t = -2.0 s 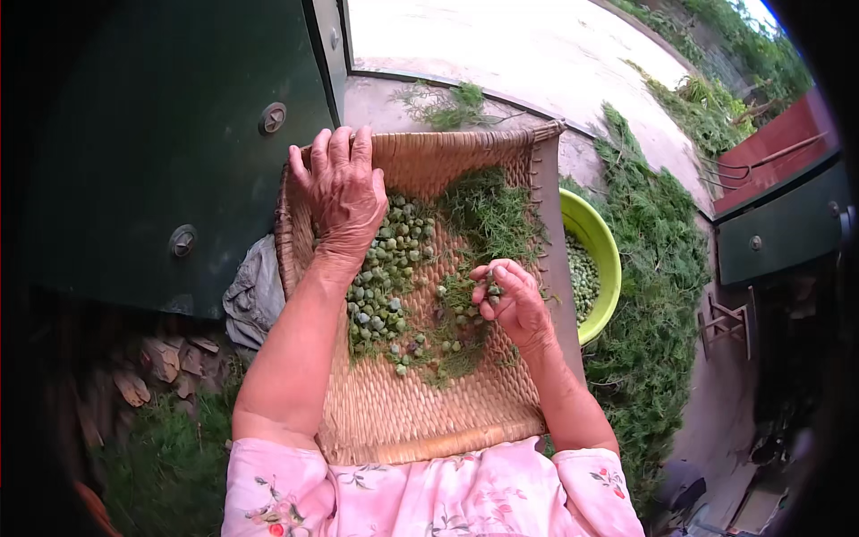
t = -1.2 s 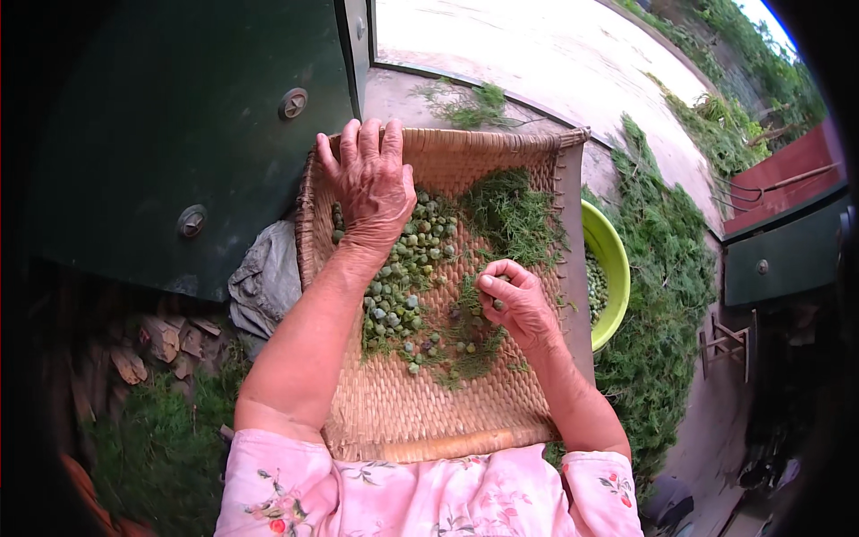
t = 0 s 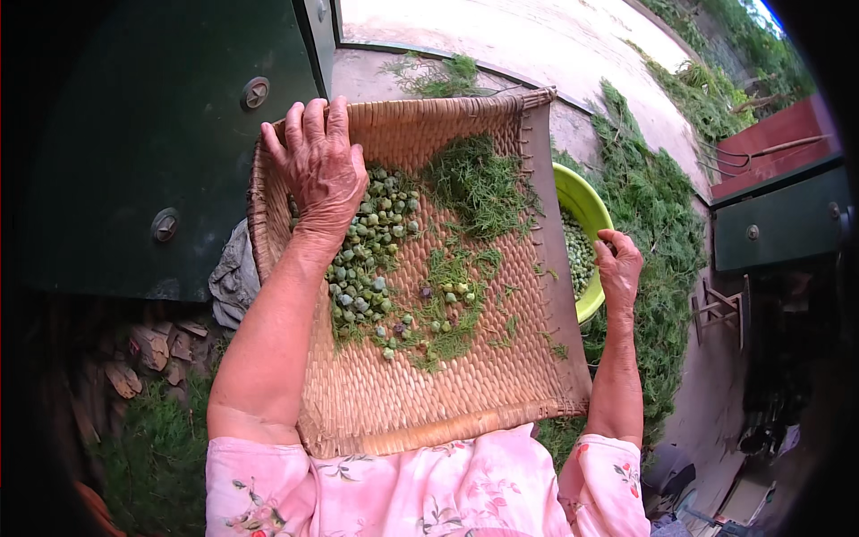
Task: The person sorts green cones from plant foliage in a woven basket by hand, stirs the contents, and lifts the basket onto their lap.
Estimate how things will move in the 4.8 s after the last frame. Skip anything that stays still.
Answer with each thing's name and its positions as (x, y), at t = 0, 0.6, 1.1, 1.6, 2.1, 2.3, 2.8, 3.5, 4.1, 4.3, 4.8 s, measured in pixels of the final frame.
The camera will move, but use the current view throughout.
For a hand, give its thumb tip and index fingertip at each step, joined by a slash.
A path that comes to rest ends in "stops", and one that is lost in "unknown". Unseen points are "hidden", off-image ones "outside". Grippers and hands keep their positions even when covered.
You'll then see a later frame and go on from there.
handful of green cones: hidden hidden hidden hidden (504, 289) (506, 290) (488, 291) (505, 256) (481, 255) (484, 262) (497, 277)
right hand: (600, 243)/(602, 232) (478, 292)/(479, 275) (461, 293)/(461, 281) (476, 305)/(478, 291) (510, 277)/(507, 271) (490, 294)/(487, 282) (491, 279)/(479, 271) (515, 240)/(507, 230) (489, 248)/(486, 234) (491, 249)/(486, 238) (503, 246)/(496, 250)

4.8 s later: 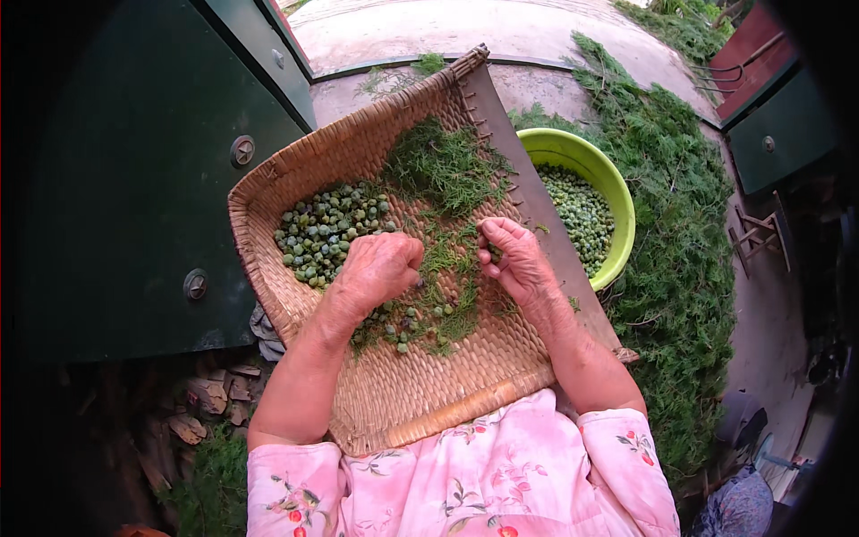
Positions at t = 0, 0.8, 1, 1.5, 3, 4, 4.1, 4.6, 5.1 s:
handful of green cones: (493, 252) (482, 261) (480, 262) (464, 273) (483, 261) (466, 274) (471, 270) (482, 260) (472, 270)
left hand: (413, 274)/(408, 261) (408, 276)/(412, 263) (413, 289)/(412, 274) (425, 267)/(427, 259) (443, 281)/(442, 267) (441, 265)/(444, 252) (438, 268)/(441, 256) (439, 311)/(445, 298) (444, 275)/(442, 257)
right hand: (490, 221)/(485, 226) (473, 240)/(464, 237) (469, 240)/(461, 239) (456, 244)/(444, 252) (480, 234)/(471, 235) (465, 243)/(447, 254) (469, 243)/(452, 246) (478, 238)/(467, 239) (469, 241)/(455, 251)

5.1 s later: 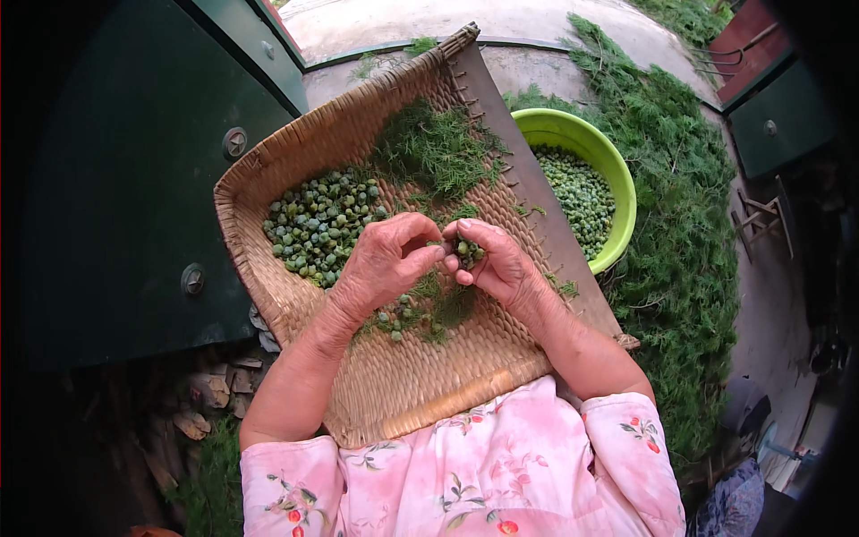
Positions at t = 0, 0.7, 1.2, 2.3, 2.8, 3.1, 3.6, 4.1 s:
handful of green cones: (467, 252) (469, 254) (460, 263) (460, 264) (454, 264) (456, 260) (461, 254) hidden
left hand: (437, 258)/(435, 240) (420, 294)/(420, 280) (436, 261)/(445, 244) (433, 255)/(437, 245) (434, 249)/(441, 240) (430, 240)/(434, 236) (423, 233)/(424, 234) (408, 222)/(413, 218)
right hand: (462, 222)/(448, 233) (463, 223)/(451, 232) (458, 223)/(437, 244) (453, 237)/(445, 242) (446, 240)/(439, 242) (446, 241)/(440, 240) (449, 240)/(445, 238) (612, 172)/(599, 172)

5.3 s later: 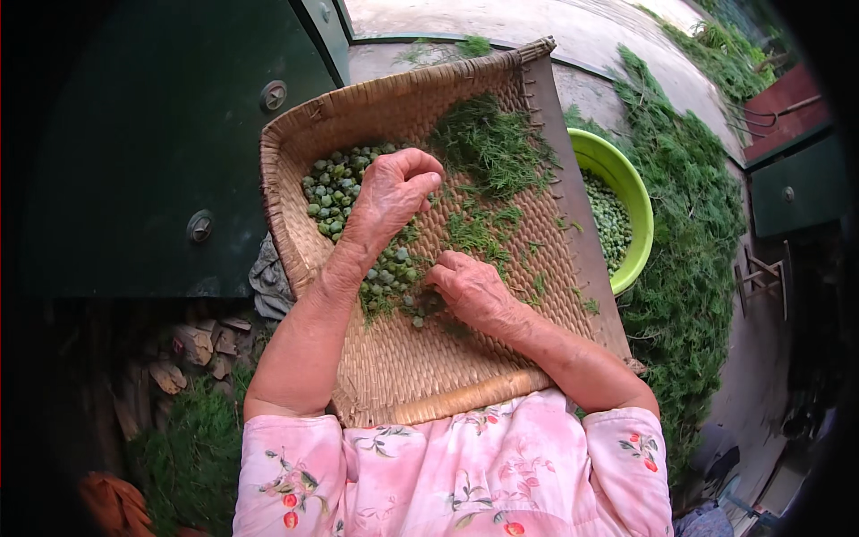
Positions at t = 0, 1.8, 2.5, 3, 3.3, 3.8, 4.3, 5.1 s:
handful of green cones: hidden hidden (463, 253) (454, 277) (448, 291) (461, 282) (461, 276) (461, 267)
left hand: (439, 178)/(441, 173) (354, 123)/(330, 88) (352, 127)/(326, 88) unknown
right hand: (446, 292)/(430, 280) (423, 295)/(413, 286) (468, 238)/(455, 232) (427, 313)/(422, 298) (430, 305)/(426, 293) (440, 281)/(443, 285) (415, 256)/(418, 248) (448, 259)/(449, 258)

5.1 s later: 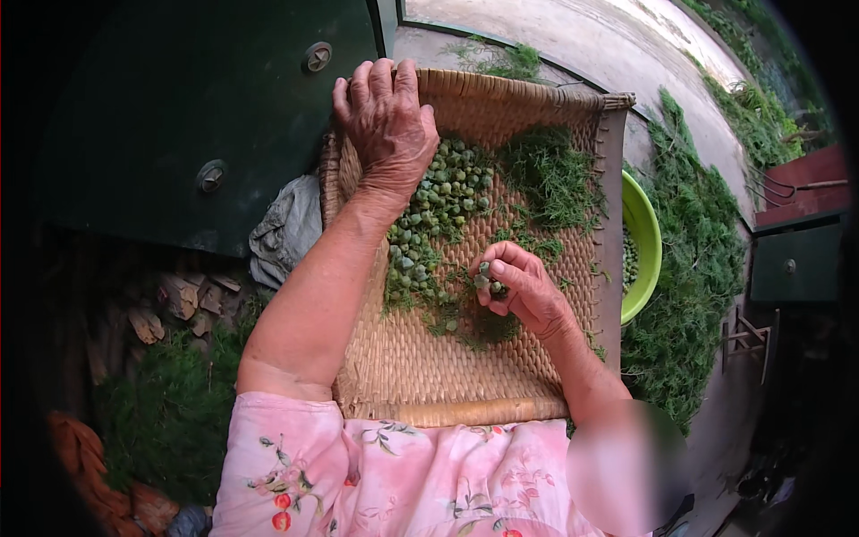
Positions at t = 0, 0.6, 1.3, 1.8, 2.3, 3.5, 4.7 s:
right hand: (481, 270)/(479, 269) (469, 284)/(467, 275) (525, 256)/(528, 242) (658, 248)/(665, 236) (454, 341)/(446, 323) (529, 244)/(528, 226) (531, 225)/(536, 216)

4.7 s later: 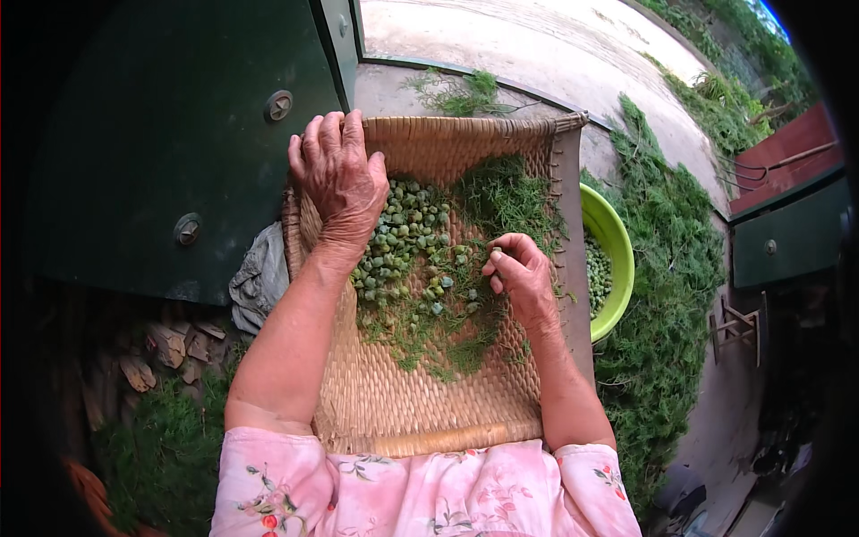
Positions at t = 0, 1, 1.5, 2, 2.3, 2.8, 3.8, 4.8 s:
handful of green cones: (495, 254) (481, 249) (493, 271) (488, 272) (511, 274) (489, 276) (479, 284) (485, 284)
left hand: (373, 157)/(357, 114) (463, 248)/(464, 225) (482, 260)/(479, 249) (479, 262)/(486, 244) (450, 252)/(446, 241) (469, 261)/(468, 245) (438, 273)/(442, 263) (478, 280)/(487, 258)
right hand: (491, 254)/(494, 245) (486, 251)/(484, 253) (492, 249)/(489, 252) (512, 236)/(484, 246) (518, 240)/(502, 245) (506, 243)/(483, 249) (484, 253)/(466, 259) (502, 246)/(477, 251)

